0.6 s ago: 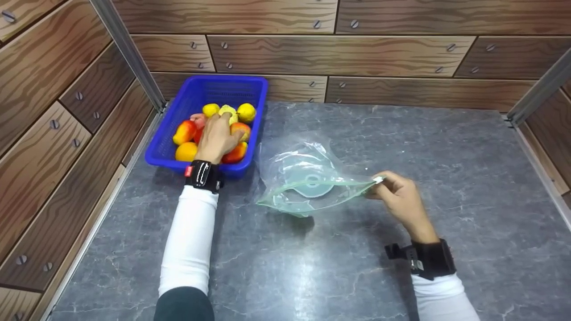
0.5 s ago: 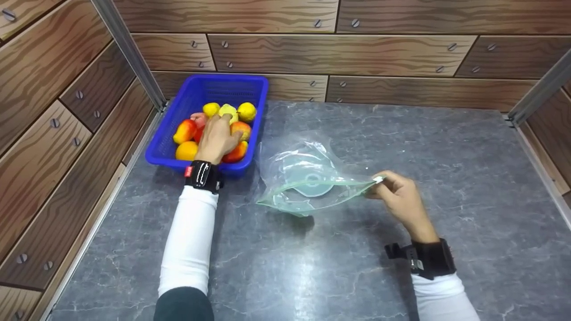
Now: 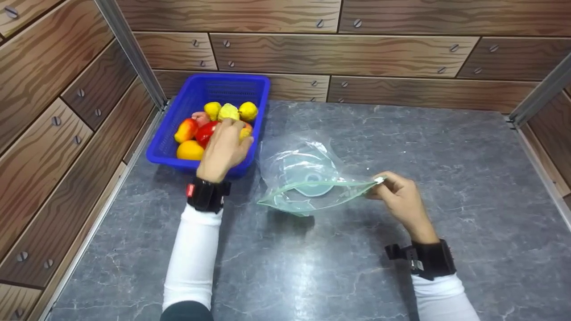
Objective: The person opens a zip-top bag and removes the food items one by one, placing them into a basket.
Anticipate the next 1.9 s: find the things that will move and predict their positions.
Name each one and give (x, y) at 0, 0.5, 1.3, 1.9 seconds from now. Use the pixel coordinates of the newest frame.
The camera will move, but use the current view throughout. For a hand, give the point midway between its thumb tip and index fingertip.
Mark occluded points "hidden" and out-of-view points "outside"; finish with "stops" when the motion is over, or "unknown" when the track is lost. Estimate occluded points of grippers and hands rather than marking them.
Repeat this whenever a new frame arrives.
clear zip-top bag with green seal: (311, 179) (313, 180) (321, 172) (328, 165)
left hand: (259, 139) (297, 176) (318, 202) (313, 181)
right hand: (376, 187) (376, 187) (387, 185) (392, 189)

